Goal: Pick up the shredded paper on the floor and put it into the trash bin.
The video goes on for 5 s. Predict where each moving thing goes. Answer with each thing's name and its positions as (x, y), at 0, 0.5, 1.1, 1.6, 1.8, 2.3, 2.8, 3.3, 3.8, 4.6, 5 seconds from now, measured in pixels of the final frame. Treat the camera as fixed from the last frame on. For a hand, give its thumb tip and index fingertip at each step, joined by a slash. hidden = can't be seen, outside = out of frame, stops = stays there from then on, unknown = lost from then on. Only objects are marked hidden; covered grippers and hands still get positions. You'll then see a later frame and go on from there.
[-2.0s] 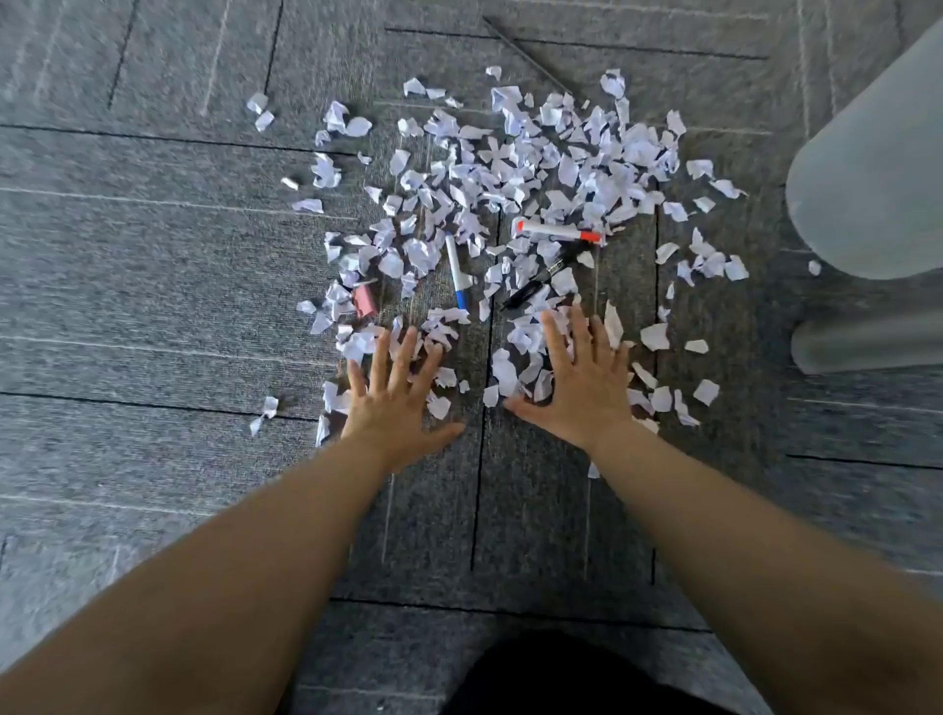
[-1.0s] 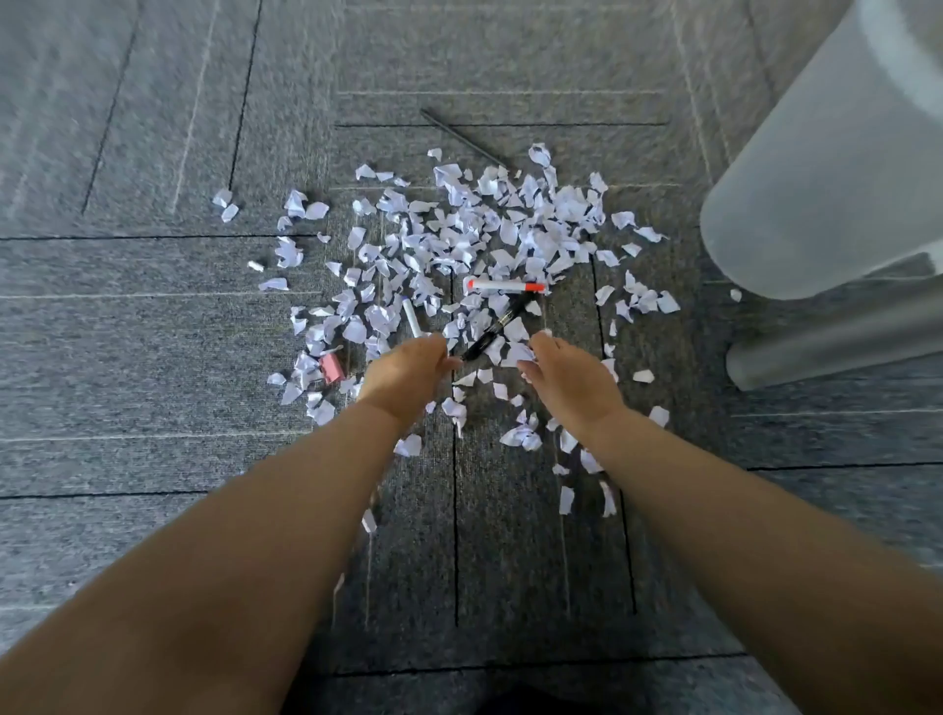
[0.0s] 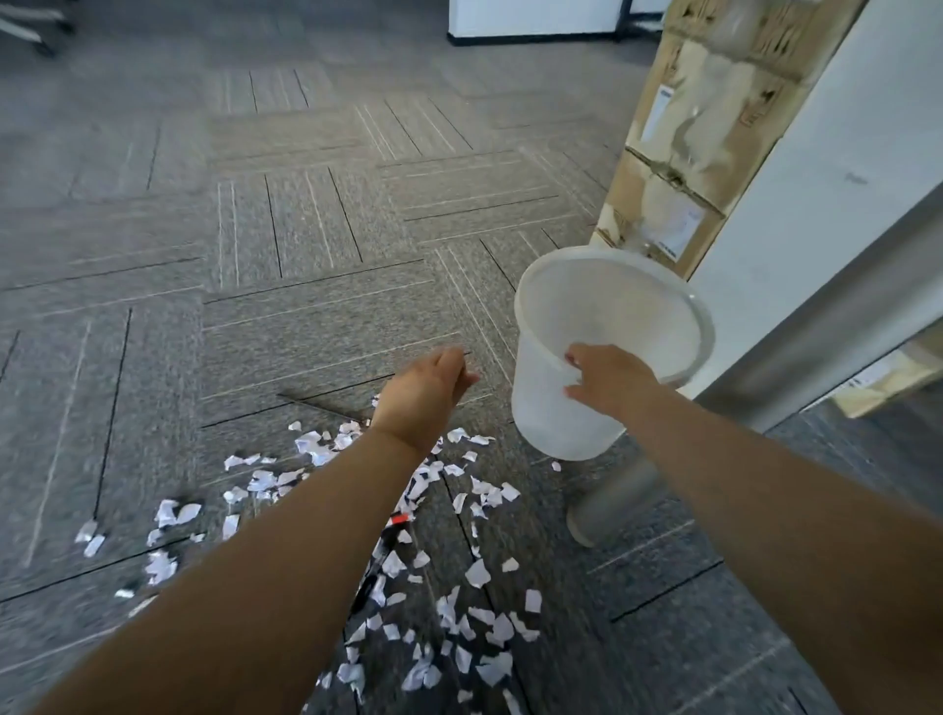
left hand: (473, 365)/(451, 371) (611, 273)/(583, 279) (547, 353)/(539, 320) (450, 529)/(441, 484) (433, 560)/(425, 513) (387, 571)/(371, 524) (354, 660)/(318, 601) (361, 702)/(329, 634) outside outside outside
right hand: (564, 382)/(571, 358) (612, 414)/(591, 387) (589, 407)/(593, 387) (529, 501)/(550, 466) (520, 495)/(551, 466) (475, 504)/(492, 465) (455, 587)/(468, 538) (416, 638)/(429, 575) outside/(423, 639) (399, 677)/(411, 602) (405, 703)/(439, 603)

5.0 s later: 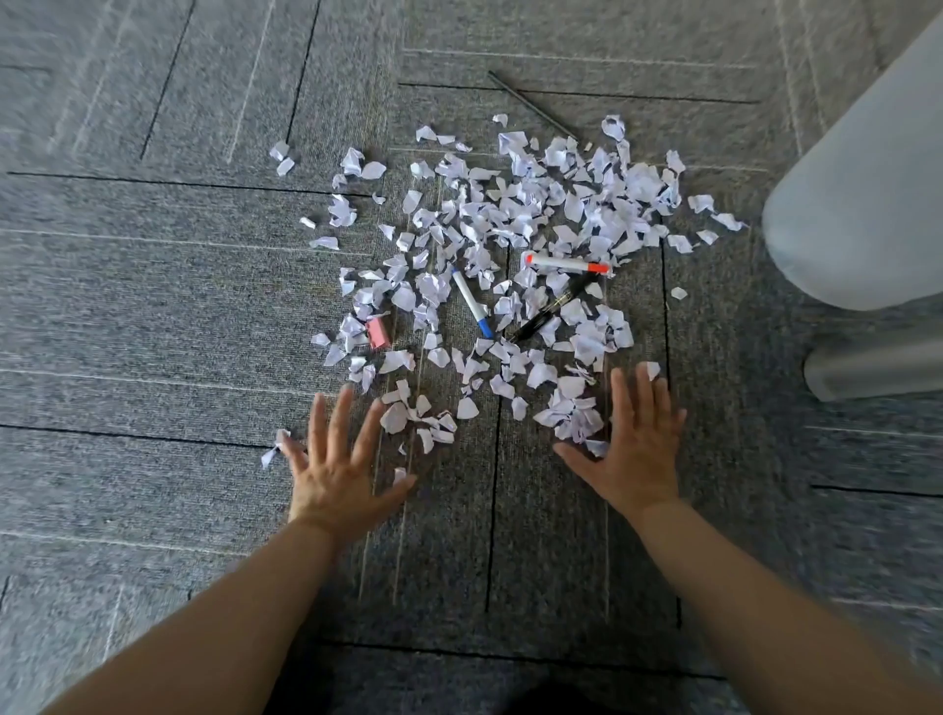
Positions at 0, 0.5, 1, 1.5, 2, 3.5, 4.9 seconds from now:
handful of white paper scraps: (572, 410) (512, 383) (520, 380) (521, 376) (510, 349) hidden hidden
pink binder clip: (377, 332) (377, 332) (377, 332) (378, 328) hidden (416, 354) (416, 354)
left hand: (419, 470)/(374, 394) (453, 436)/(427, 372) (415, 454)/(335, 376) (470, 413)/(428, 339) (478, 371)/(475, 320) unknown
right hand: (557, 436)/(615, 370) (486, 413)/(525, 345) (503, 419)/(554, 345) (515, 419)/(585, 333) (504, 377)/(521, 304) unknown

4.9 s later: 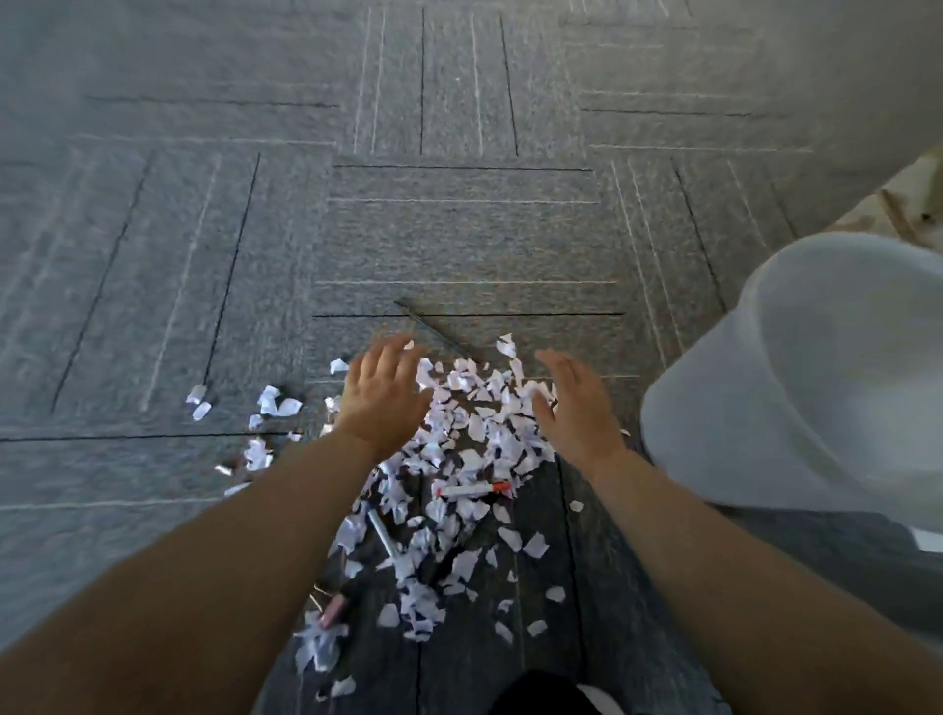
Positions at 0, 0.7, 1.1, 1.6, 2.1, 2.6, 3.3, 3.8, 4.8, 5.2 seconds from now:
handful of white paper scraps: hidden (477, 426) (490, 434) (547, 427) (937, 395) (857, 453) hidden hidden hidden hidden
left hand: (434, 381)/(419, 339) (443, 458)/(416, 402) (439, 456)/(433, 434) (460, 399)/(443, 395) (808, 320)/(761, 301) (877, 375)/(886, 291) (622, 406)/(609, 368) (476, 443)/(463, 393) (451, 446)/(438, 402) (433, 423)/(410, 378)
right hand: (534, 392)/(540, 355) (458, 460)/(465, 400) (482, 447)/(494, 441) (525, 418)/(534, 423) (910, 359)/(914, 372) (925, 406)/outside (696, 466)/(697, 445) (586, 445)/(621, 405) (513, 450)/(523, 410) (531, 386)/(559, 347)

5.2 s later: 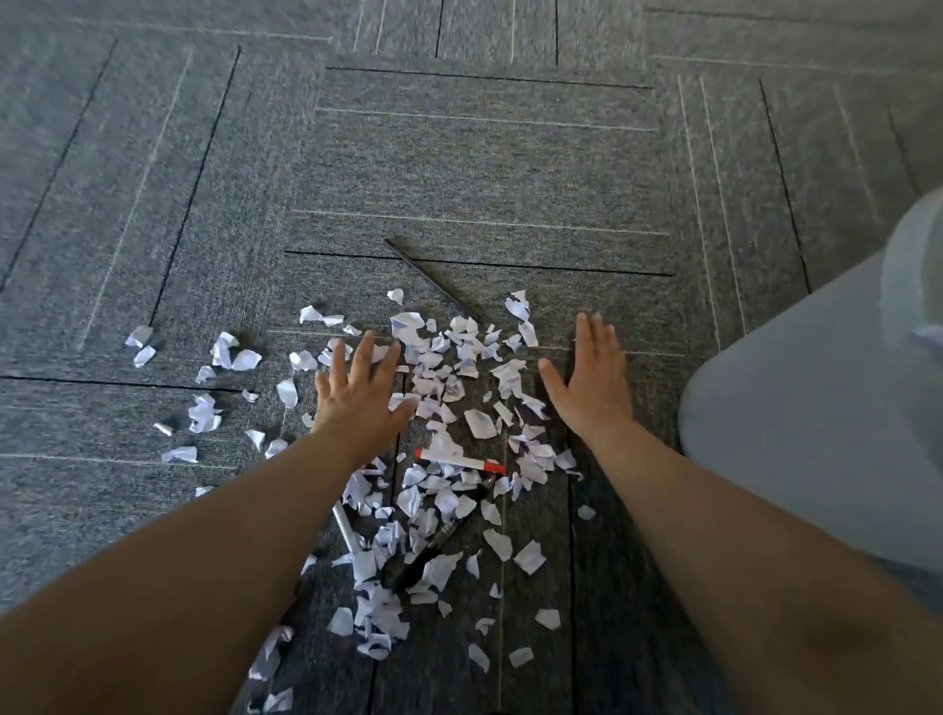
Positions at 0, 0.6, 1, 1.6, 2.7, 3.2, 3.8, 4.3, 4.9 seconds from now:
handful of white paper scraps: hidden hidden hidden (450, 408) (428, 422) (408, 410) (484, 356) outside outside
handful of white paper scraps: hidden hidden hidden hidden (340, 430) (370, 422) (396, 353) outside outside
left hand: (417, 394)/(393, 337) (426, 380)/(410, 311) (428, 407)/(429, 367) (382, 465)/(368, 398) (356, 442)/(282, 379) (360, 440)/(361, 397) (381, 353)/(372, 341) outside outside
right hand: (544, 357)/(585, 311) (508, 363)/(495, 352) (535, 350)/(556, 311) (552, 423)/(572, 388) (408, 449)/(416, 394) (402, 435)/(402, 383) (465, 353)/(487, 357) outside outside

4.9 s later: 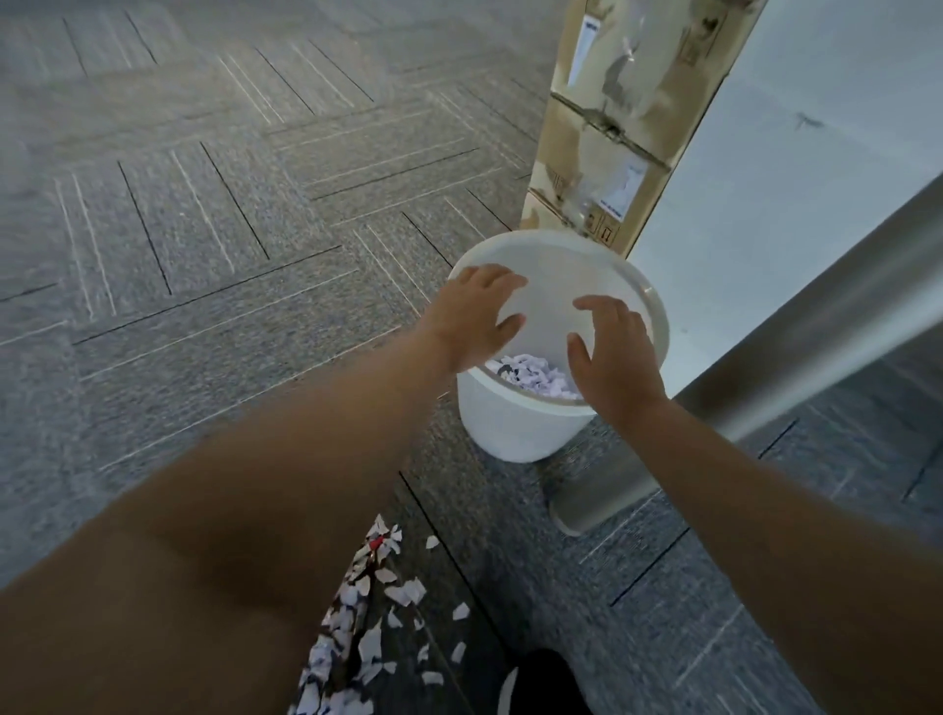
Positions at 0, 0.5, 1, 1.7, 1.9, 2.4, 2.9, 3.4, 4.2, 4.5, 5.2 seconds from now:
thin black pen: (253, 449) (253, 449) (253, 449) (253, 449) (240, 467) stops
left hand: (522, 311)/(521, 272) (484, 395)/(462, 334) (349, 490)/(328, 431) (172, 604)/(124, 573) (192, 613)/(152, 581) (193, 604)/(125, 572) (176, 633)/(139, 605) (156, 630)/(113, 602) (64, 660)/outside (91, 663)/(35, 645) outside
right hand: (571, 334)/(579, 302) (564, 391)/(574, 362) (440, 463)/(440, 435) (297, 496)/(307, 446) (281, 528)/(279, 487) (222, 518)/(200, 480) (236, 554)/(221, 539) (236, 568)/(216, 551) (190, 601)/(169, 601) (215, 578)/(194, 542) (141, 673)/(140, 681)

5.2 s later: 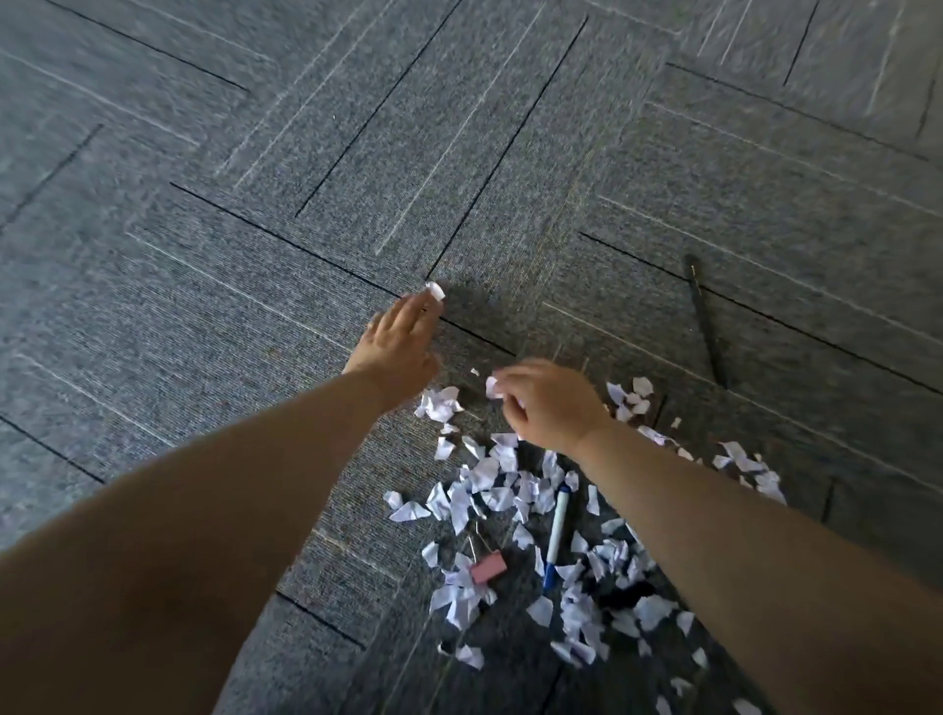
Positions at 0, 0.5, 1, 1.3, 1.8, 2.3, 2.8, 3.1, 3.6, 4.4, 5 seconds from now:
handful of white paper scraps: hidden hidden hidden hidden hidden (597, 438) (572, 427) (569, 434) (793, 472) outside outside
handful of white paper scraps: hidden hidden hidden hidden (553, 447) (573, 434) (540, 415) (540, 418) (720, 376) hidden outside
left hand: (435, 347)/(436, 289) (482, 400)/(475, 342) (456, 398)/(434, 346) (500, 462)/(497, 407) (555, 517)/(543, 423) (583, 464)/(590, 399) (537, 422)/(536, 383) (522, 425)/(532, 398) (731, 375)/(697, 359) unknown
right hand: (507, 389)/(495, 389) (600, 394)/(597, 375) (530, 444)/(526, 398) (592, 441)/(580, 409) (709, 501)/(754, 466) (583, 532)/(613, 413) (569, 462)/(562, 385) (593, 471)/(600, 442) (819, 477)/(830, 467) outside outside

